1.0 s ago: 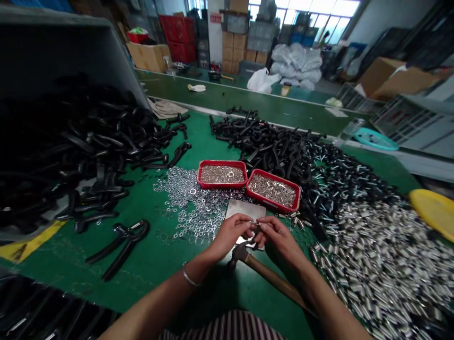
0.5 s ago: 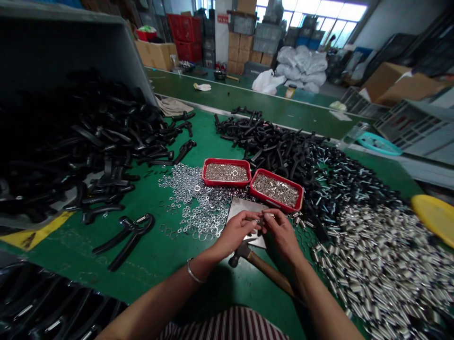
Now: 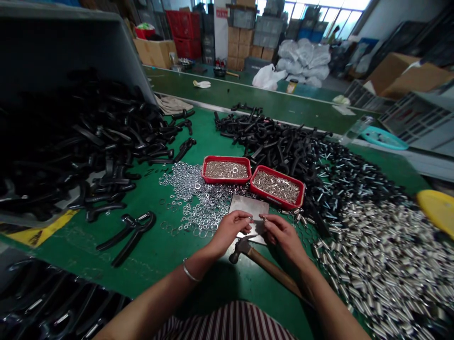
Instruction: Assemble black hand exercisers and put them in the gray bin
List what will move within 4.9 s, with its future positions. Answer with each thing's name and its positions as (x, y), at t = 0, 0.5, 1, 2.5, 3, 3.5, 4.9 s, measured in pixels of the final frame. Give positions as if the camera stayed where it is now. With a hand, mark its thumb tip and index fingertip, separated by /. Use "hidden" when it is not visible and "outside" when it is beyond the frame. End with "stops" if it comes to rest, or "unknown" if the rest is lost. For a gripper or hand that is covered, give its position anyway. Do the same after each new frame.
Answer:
metal spring with adjuster: (257, 222) (261, 229) (260, 226) hidden hidden (258, 232) (262, 213)
left hand: (252, 219)/(252, 217) (259, 224)/(257, 223) (259, 229)/(260, 224) (166, 155)/(173, 156) (169, 154)/(175, 148) (116, 178)/(124, 180) (245, 215)/(243, 200)

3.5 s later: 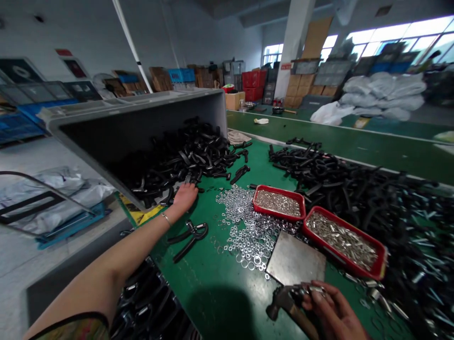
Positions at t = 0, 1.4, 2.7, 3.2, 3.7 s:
metal spring with adjuster: (312, 290) (321, 268) (285, 234) (291, 243) (290, 240)
black exerciser lever handle: hidden (290, 252) (284, 255) (293, 269) (289, 270)
left hand: (192, 192)/(195, 194) (296, 262)/(294, 243) (297, 240)/(293, 245) (299, 249)/(297, 252) (299, 246)/(297, 248)
right hand: (312, 292)/(311, 284) (319, 269)/(322, 265) (351, 287)/(348, 288) (307, 265)/(300, 264) (306, 282)/(303, 260)

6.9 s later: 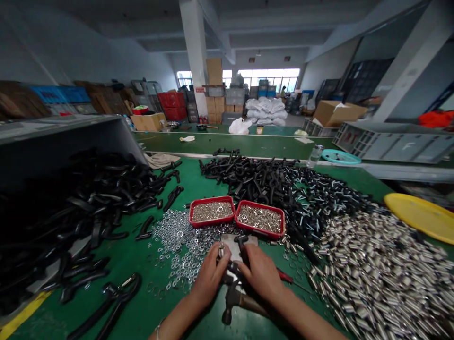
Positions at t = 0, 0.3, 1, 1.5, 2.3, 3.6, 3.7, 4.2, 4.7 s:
wooden-handled hammer: (252, 305) (252, 305) (263, 308) (295, 325) (283, 279) (280, 274) (280, 269) (270, 262) (283, 278)
metal spring with adjuster: (221, 253) (231, 245) (244, 249) (244, 249) (244, 249) (241, 254) (240, 252) (241, 253) (248, 247)
black exerciser lever handle: (231, 271) (229, 265) (231, 257) (231, 257) (235, 257) (236, 257) (235, 260) (233, 257) (239, 275)
black curved plastic handle: (241, 245) (243, 243) (297, 258) stops
left hand: (228, 255)/(231, 256) (236, 249)/(237, 251) (249, 215)/(250, 218) (249, 211)/(248, 211) (235, 241)/(234, 245) (243, 261)/(237, 244) (243, 269)/(234, 239) (241, 267)/(228, 238) (231, 217)/(234, 212)
right hand: (236, 262)/(239, 259) (247, 251)/(246, 247) (272, 318)/(261, 304) outside/(296, 336) (274, 276)/(275, 282) (272, 272)/(272, 278) (272, 269)/(273, 278) (264, 258)/(263, 251) (245, 249)/(240, 254)

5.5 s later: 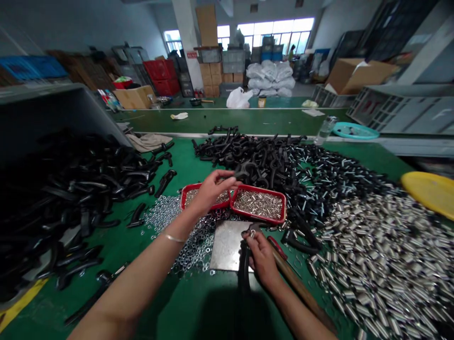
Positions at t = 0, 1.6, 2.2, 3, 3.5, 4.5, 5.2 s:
wooden-handled hammer: (289, 274) (289, 274) (289, 274) (289, 274) (289, 274) (285, 269) (285, 262)
metal spring with adjuster: (250, 233) (236, 234) (238, 264) (236, 240) (236, 240) (235, 241) (234, 247)
black exerciser lever handle: (244, 264) (235, 267) (232, 265) (229, 261) (229, 261) (228, 264) (232, 261)
black hooked exerciser handle: (243, 173) (227, 236) (229, 266) (218, 248) (218, 248) (228, 238) (228, 240)
left hand: (233, 179)/(234, 176) (229, 239)/(233, 238) (237, 288)/(227, 264) (246, 199)/(247, 201) (250, 202)/(247, 202) (230, 242)/(229, 244) (228, 265)/(234, 250)
right hand: (249, 237)/(246, 238) (234, 241)/(236, 245) (228, 265)/(226, 270) (253, 200)/(252, 201) (249, 216)/(246, 215) (254, 237)/(260, 233) (276, 257)/(276, 251)

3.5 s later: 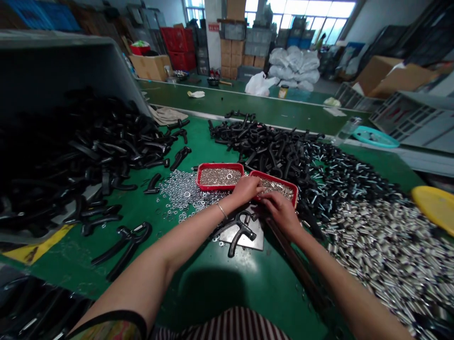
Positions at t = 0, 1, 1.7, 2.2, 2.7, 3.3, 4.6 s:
wooden-handled hammer: (289, 253) (288, 251) (290, 248) (288, 244) (307, 243) (334, 247) (334, 247)
red-handled screwdriver: (286, 238) (286, 238) (286, 238) (286, 238) (286, 238) (280, 234) (247, 208)
metal spring with adjuster: (247, 219) (246, 220) (246, 224) (245, 224) (248, 220) (246, 218) (238, 215)
black exerciser lever handle: (239, 237) (237, 238) (242, 236) (242, 235) (243, 233) (238, 226) (234, 230)
black hooked exerciser handle: (228, 224) (238, 216) (239, 219) (238, 219) (239, 217) (251, 236) (248, 235)
left hand: (264, 188)/(261, 187) (242, 220)/(239, 222) (239, 238)/(245, 227) (240, 236)/(243, 220) (241, 232)/(238, 206) (242, 231)/(241, 218) (240, 233)/(237, 216)
right hand: (264, 199)/(260, 198) (263, 219)/(270, 216) (283, 238)/(283, 233) (272, 233)/(275, 240) (295, 230)/(293, 229) (278, 237)/(282, 235) (242, 212)/(245, 210)

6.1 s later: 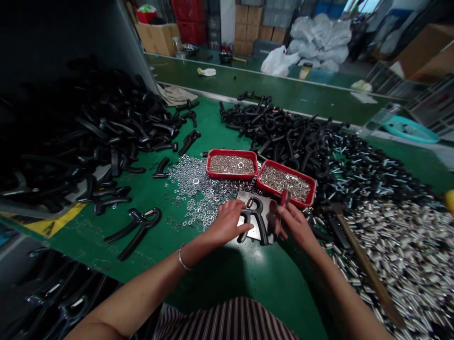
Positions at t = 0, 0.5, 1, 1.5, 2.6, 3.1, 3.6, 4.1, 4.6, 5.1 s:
wooden-handled hammer: (360, 257) (360, 257) (360, 257) (360, 257) (360, 257) (360, 257) (361, 244) (397, 240) (347, 256) (302, 232)
red-handled screwdriver: (282, 210) (293, 224) (293, 224) (293, 224) (293, 224) (293, 224) (293, 224) (293, 224) (293, 224) hidden
left hand: (253, 225)/(249, 207) (222, 159)/(224, 162) (222, 159)/(222, 160) (221, 159)/(221, 159) (246, 207)/(245, 209) (250, 211)/(251, 210) (253, 211)/(249, 211) (247, 194)/(252, 193) (223, 160)/(226, 161) (231, 163)/(233, 163)
right hand: (280, 207)/(275, 212) (256, 173)/(254, 176) (239, 165)/(239, 164) (246, 158)/(247, 161) (256, 213)/(255, 213) (311, 222)/(303, 215) (346, 235)/(345, 225) (369, 232)/(364, 223) (323, 242)/(315, 246) (289, 228)/(285, 228)

